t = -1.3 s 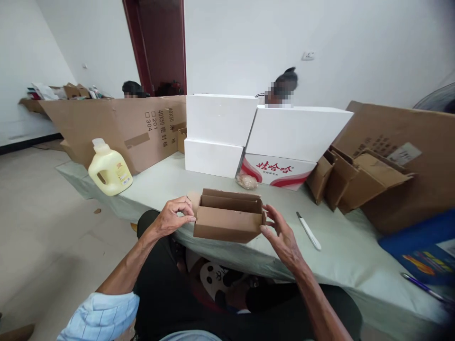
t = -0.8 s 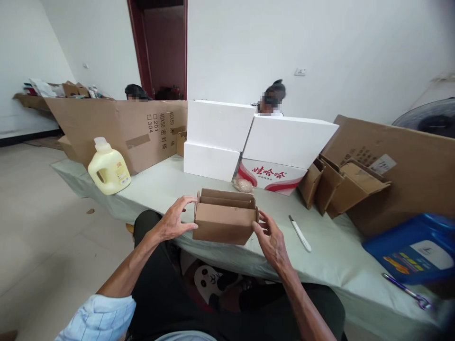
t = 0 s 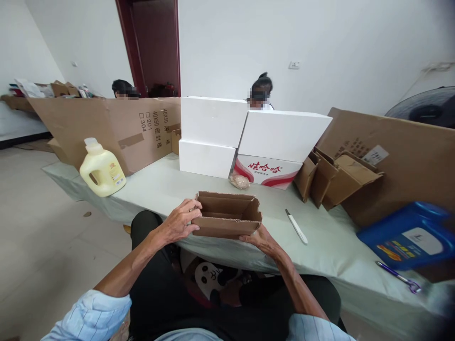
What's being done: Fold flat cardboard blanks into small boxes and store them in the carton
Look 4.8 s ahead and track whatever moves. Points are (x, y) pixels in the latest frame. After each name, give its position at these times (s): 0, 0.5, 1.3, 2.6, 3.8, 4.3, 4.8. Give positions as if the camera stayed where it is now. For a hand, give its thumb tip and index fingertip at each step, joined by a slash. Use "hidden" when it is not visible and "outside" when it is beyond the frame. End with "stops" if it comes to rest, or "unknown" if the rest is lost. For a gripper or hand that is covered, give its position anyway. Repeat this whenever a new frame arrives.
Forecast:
white utility knife: (296, 226) (296, 226) (296, 226) (244, 214) (236, 208) (279, 228) hidden
left hand: (198, 225)/(200, 221) (187, 227)/(199, 202) (199, 225)/(197, 190) (199, 237)/(200, 215) (195, 236)/(196, 216) (194, 233)/(197, 208) (193, 234)/(199, 206)

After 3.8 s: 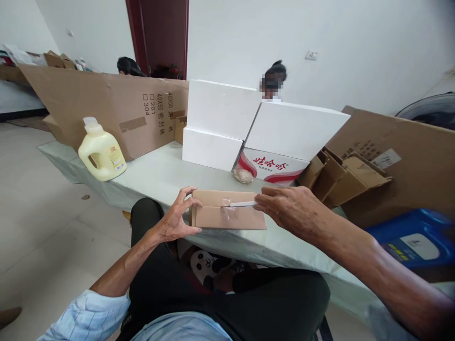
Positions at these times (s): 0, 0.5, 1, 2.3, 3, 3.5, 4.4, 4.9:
small brown cardboard box: (227, 211) (224, 208) (227, 209) (222, 206) (224, 207) (224, 208) (224, 210) (216, 213)
white utility knife: (243, 204) (280, 225) hidden hidden (281, 231) stops
left hand: (198, 228)/(201, 208) (197, 225)/(202, 200) (196, 226)/(204, 198) (197, 209)/(208, 187) (224, 196)/(227, 200) (225, 197)/(224, 202) (218, 216)/(226, 204) (210, 204)/(218, 203)
right hand: (253, 202)/(264, 211) (285, 227)/(285, 230) (255, 204)/(255, 193) (244, 199)/(239, 202) (241, 198)/(237, 205) (241, 199)/(236, 206) (239, 204)/(238, 213) (236, 215)/(239, 225)

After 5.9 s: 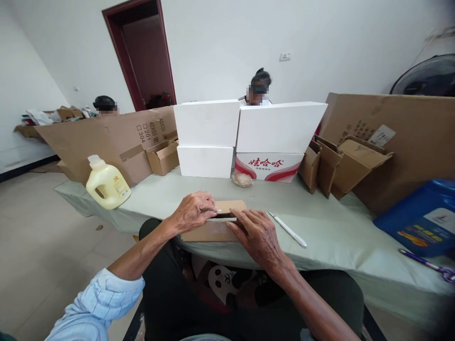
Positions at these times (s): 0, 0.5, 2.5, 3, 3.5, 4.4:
small brown cardboard box: (213, 222) (213, 223) (229, 223) (225, 221) (218, 217) (217, 218)
left hand: (215, 211)/(218, 217) (215, 209)/(213, 217) (244, 174)/(243, 177) (243, 188)/(245, 181) (201, 188)/(203, 197) (185, 233)/(203, 204)
right hand: (230, 220)/(229, 212) (229, 222)/(227, 214) (231, 238)/(232, 232) (233, 237)/(234, 229) (236, 215)/(233, 206) (241, 227)/(235, 212)

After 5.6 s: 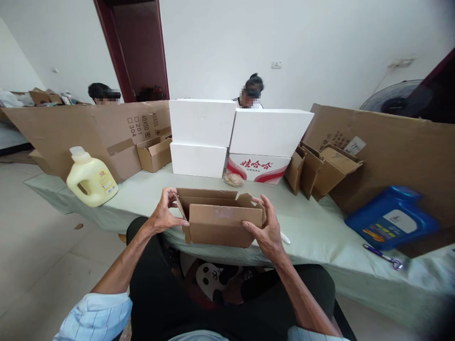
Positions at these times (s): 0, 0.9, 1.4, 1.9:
small brown cardboard box: (219, 219) (209, 219) outside (394, 190)
left hand: (190, 223)/(176, 194) (193, 196)/(168, 172) (186, 196)/(179, 190) (184, 197)/(178, 193)
right hand: (243, 218)/(258, 195) (243, 247)/(258, 257) (430, 247)/(434, 279) (384, 221)/(377, 230)

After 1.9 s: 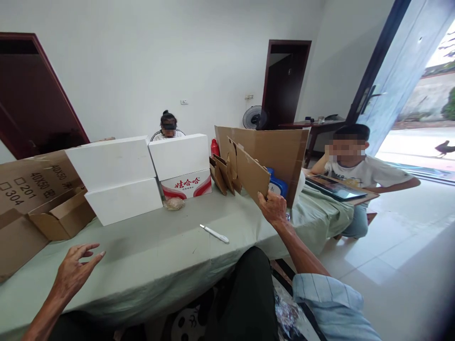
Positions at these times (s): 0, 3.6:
small brown cardboard box: (250, 173) (208, 179)
left hand: (104, 250)/(99, 248) (59, 253)/(67, 255)
right hand: (259, 193)/(260, 200) (213, 228)/(215, 235)

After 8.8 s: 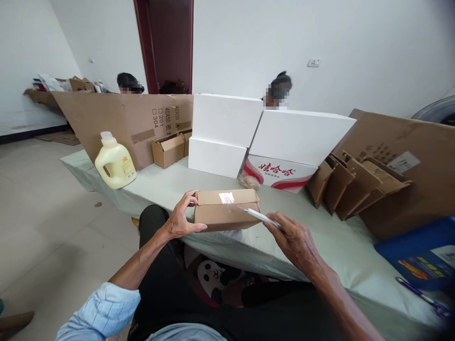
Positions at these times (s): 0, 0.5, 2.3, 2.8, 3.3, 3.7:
white utility knife: (262, 217) (244, 213) (272, 208) (287, 226) (312, 248) (312, 248)
left hand: (204, 226)/(197, 207) (204, 229)/(198, 208) (207, 232)/(204, 208) (207, 234)/(209, 207) (206, 231)/(210, 201) (209, 224)/(218, 205)
right hand: (266, 221)/(264, 221) (257, 218)/(254, 214) (266, 205)/(280, 213) (294, 228)/(296, 235) (258, 215)/(253, 203) (248, 204)/(243, 206)

